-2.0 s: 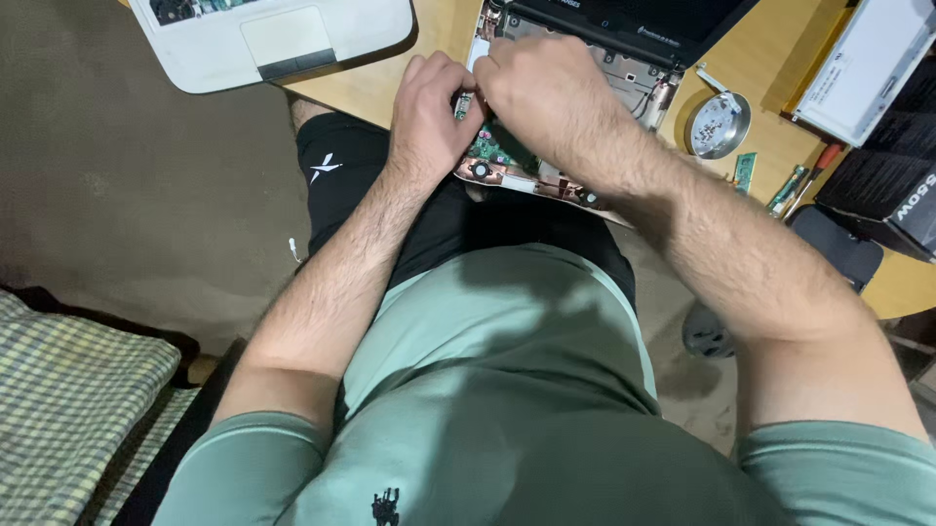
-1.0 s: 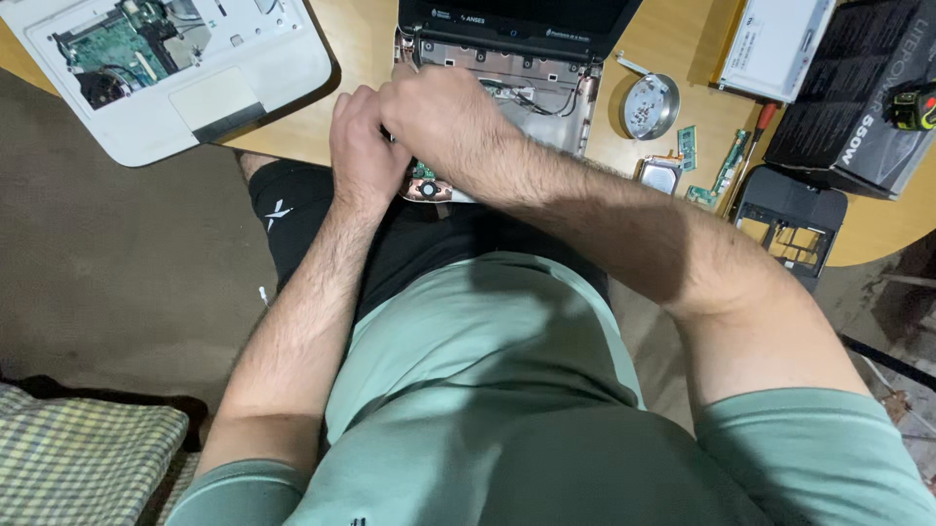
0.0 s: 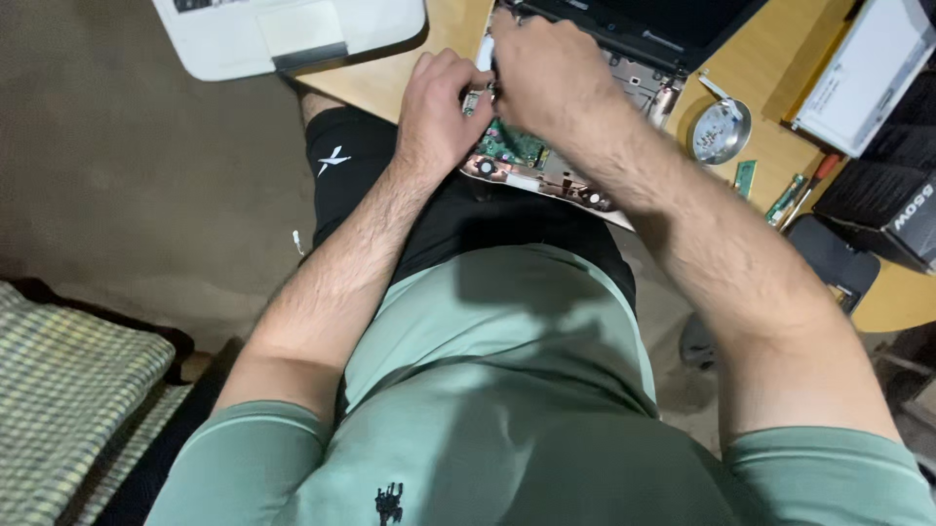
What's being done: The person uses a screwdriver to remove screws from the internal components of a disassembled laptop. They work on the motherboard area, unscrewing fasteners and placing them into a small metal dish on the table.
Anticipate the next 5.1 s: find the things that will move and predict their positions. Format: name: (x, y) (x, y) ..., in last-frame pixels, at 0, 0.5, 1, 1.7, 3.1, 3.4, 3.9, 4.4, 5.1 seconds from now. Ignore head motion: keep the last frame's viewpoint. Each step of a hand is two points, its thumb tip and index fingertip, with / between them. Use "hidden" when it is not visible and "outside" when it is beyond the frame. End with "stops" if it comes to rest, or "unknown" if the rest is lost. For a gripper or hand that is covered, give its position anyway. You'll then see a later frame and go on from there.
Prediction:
orange-handled screwdriver: hidden hidden hidden (543, 78) (575, 160) (573, 95) (523, 73) (518, 66) (517, 63)
left hand: (484, 94)/(484, 86) (488, 92)/(488, 83) (488, 88)/(486, 84) (481, 91)/(477, 57) (505, 110)/(517, 78) stops
right hand: (503, 104)/(508, 30) (510, 74)/(536, 82) (508, 74)/(522, 57) (542, 74)/(556, 74) (559, 148)/(567, 160) (562, 109)/(547, 91) (519, 82)/(535, 75) (523, 72)/(530, 70) (526, 72)/(530, 72)

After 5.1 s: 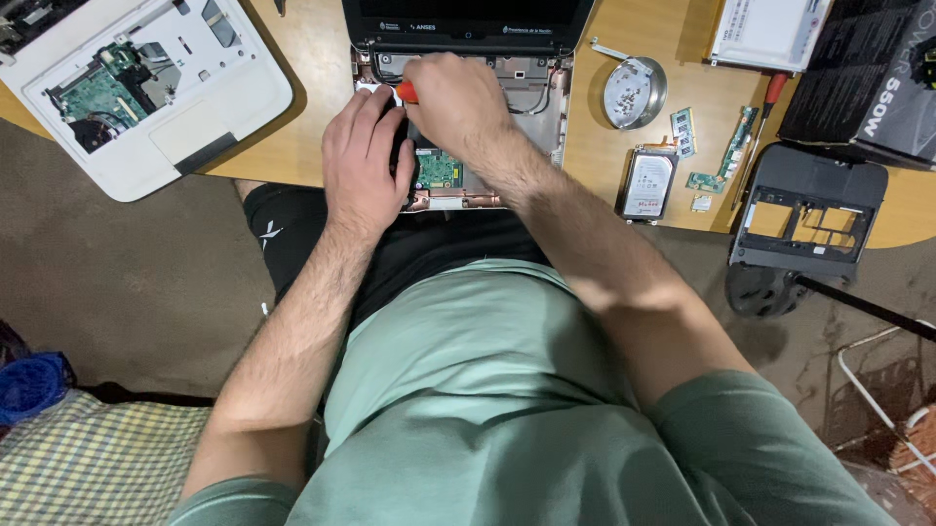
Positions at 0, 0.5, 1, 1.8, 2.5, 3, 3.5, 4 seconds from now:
orange-handled screwdriver: (405, 91) (420, 83) (427, 95) (430, 86) stops
right hand: (416, 96)/(421, 94) (414, 88)/(429, 93) (430, 99)/(417, 95) (428, 91)/(426, 85) (428, 93)/(431, 90) (432, 89)/(434, 94) (426, 90)/(420, 90) (428, 91)/(420, 63)

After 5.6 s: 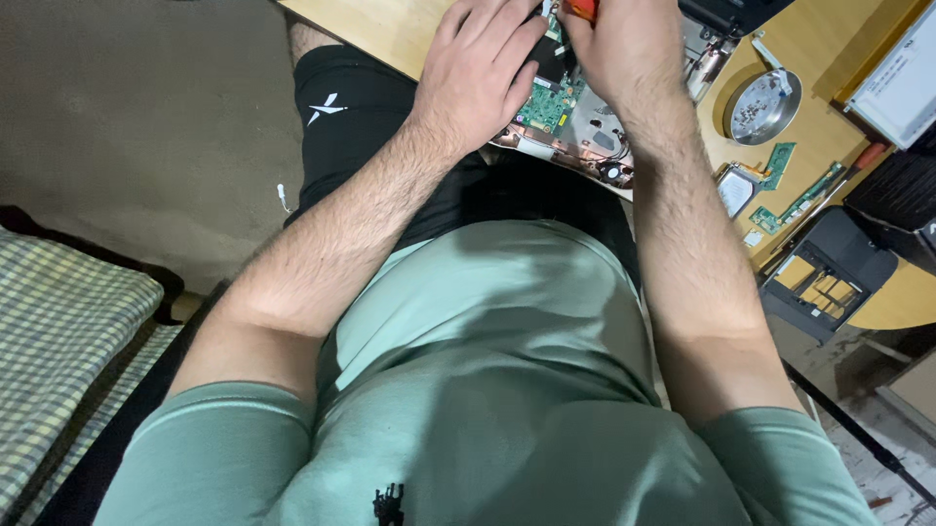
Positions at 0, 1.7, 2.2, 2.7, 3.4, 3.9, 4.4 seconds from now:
orange-handled screwdriver: (581, 7) hidden (586, 33) (576, 48) (572, 51) stops

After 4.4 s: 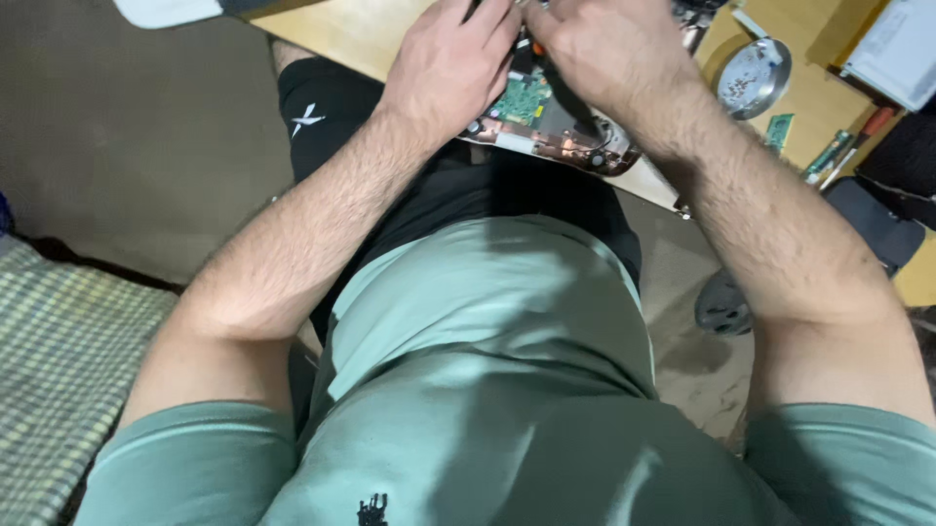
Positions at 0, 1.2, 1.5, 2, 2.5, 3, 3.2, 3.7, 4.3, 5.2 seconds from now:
orange-handled screwdriver: (538, 48) (584, 170) (583, 175) (577, 51) (518, 24) (506, 40) (507, 32) (505, 32) hidden hidden
left hand: (503, 54)/(512, 8) (494, 68)/(476, 7) (488, 95)/(475, 40) (478, 109)/(472, 39) (481, 111)/(475, 42) (486, 106)/(475, 42) stops
right hand: (556, 28)/(549, 19) (576, 176)/(579, 155) (565, 176)/(577, 166) (549, 45)/(563, 29) (503, 31)/(511, 13) (495, 42)/(487, 33) (503, 38)/(494, 28) (501, 38)/(492, 30) (485, 27)/(487, 8) (491, 20)/(507, 18)

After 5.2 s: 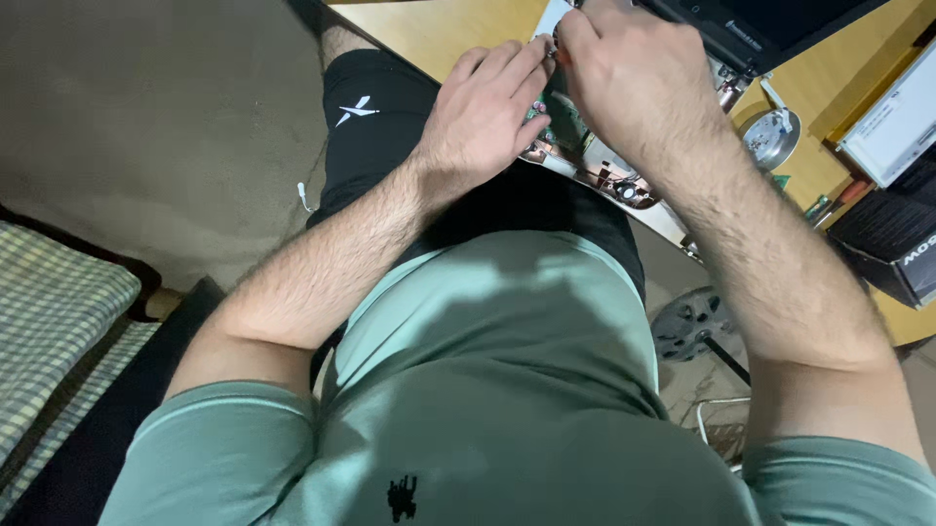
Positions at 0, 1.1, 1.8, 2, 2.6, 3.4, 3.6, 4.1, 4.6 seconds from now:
orange-handled screwdriver: hidden (611, 66) (656, 176) (648, 180) (646, 189) (672, 197) (631, 151) (582, 114) (590, 111)
left hand: (544, 123)/(547, 63) (540, 122)/(545, 59) (563, 104)/(557, 45) (565, 125)/(573, 68) (566, 93)/(575, 72) (569, 73)/(575, 72) (583, 72)/(584, 67) (577, 66)/(572, 65) (570, 73)/(568, 55)
right hand: (572, 48)/(590, 49) (602, 50)/(610, 64) (656, 186)/(661, 167) (645, 188)/(651, 167) (642, 191)/(652, 174) (666, 171)/(664, 182) (613, 147)/(611, 138) (576, 96)/(579, 82) (586, 84)/(584, 84)

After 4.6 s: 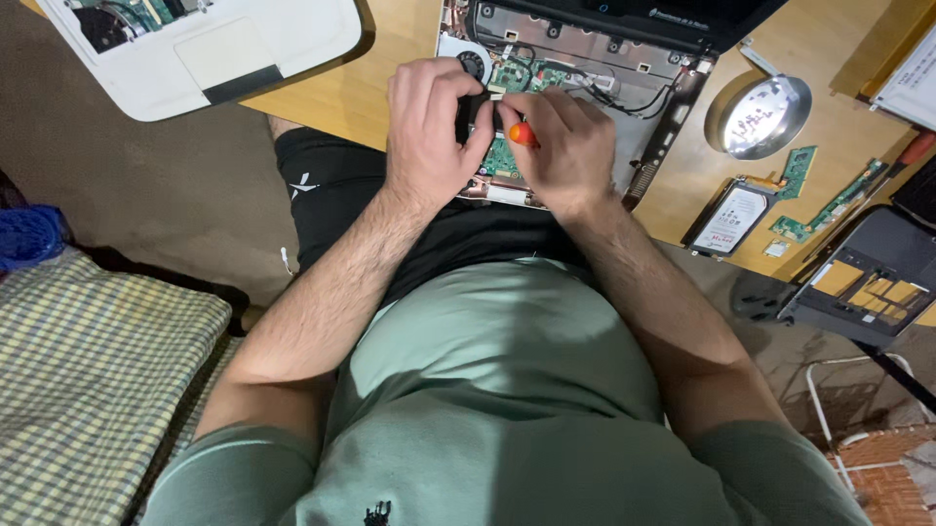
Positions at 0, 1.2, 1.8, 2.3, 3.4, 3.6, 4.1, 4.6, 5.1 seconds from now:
orange-handled screwdriver: (521, 134) (504, 107) (484, 108) (480, 105) (539, 97) (521, 84) (512, 76) (513, 94) (517, 65)
left hand: (484, 103)/(473, 88) (486, 83)/(472, 89) (489, 86)/(468, 94) (490, 87)/(463, 96) (488, 98)/(487, 86) (487, 98)/(485, 87) (479, 88)/(475, 94) (486, 91)/(484, 86) (505, 78)/(495, 66)
right hand: (507, 109)/(510, 105) (522, 91)/(530, 99) (531, 76)/(522, 96) (525, 84)/(518, 95) (544, 100)/(521, 73) (534, 72)/(535, 73) (550, 50)/(538, 55) (534, 44)/(538, 61) (520, 70)/(523, 48)

